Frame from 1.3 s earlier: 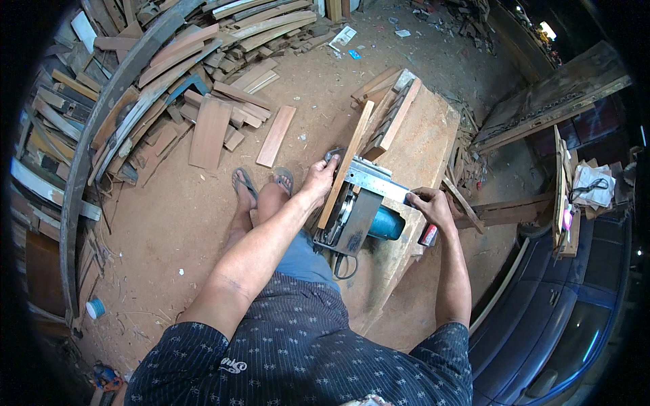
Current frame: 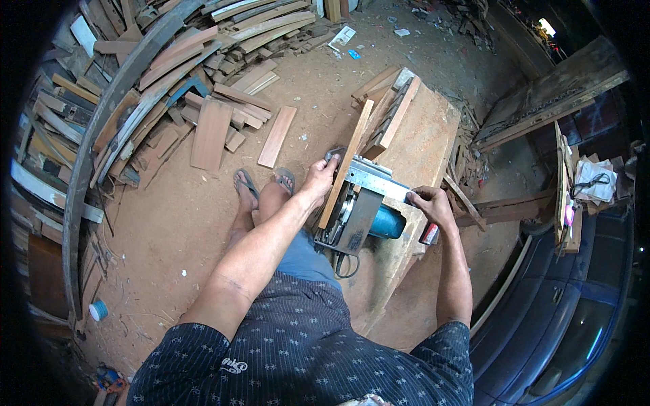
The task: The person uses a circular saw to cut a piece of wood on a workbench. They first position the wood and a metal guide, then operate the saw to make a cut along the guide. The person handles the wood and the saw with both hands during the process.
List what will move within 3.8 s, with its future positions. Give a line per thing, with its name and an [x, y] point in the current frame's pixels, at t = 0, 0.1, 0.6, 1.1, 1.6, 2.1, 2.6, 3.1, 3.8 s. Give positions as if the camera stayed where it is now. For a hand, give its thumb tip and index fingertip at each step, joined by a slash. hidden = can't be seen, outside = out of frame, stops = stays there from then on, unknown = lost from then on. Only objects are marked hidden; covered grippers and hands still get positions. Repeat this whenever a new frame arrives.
metal try square: [384, 186] [384, 186] [384, 186] [383, 185] [412, 166] [407, 189] [389, 177] [378, 181] [379, 184]
right hand: [411, 195]/[412, 195] [411, 196]/[413, 196] [410, 196]/[412, 195] [410, 196]/[412, 195] [429, 187]/[428, 189] [416, 206]/[417, 210] [417, 186]/[420, 189] [404, 191]/[409, 194] [404, 193]/[409, 194]

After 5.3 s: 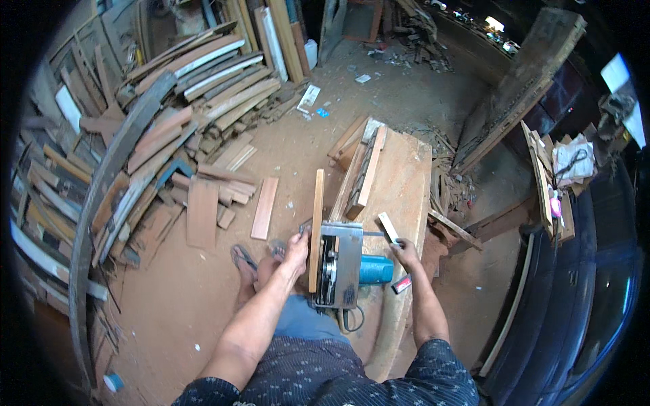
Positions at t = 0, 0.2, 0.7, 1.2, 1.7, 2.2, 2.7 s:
teal circular saw with wooden fence: [343, 266] [334, 264] [330, 264] stops
left hand: [302, 227]/[311, 233] [295, 228]/[305, 235] [286, 231]/[299, 236] stops
right hand: [385, 243]/[389, 237] [361, 232]/[351, 230] [343, 229]/[332, 229] [342, 226]/[331, 231] [334, 224]/[324, 234] stops

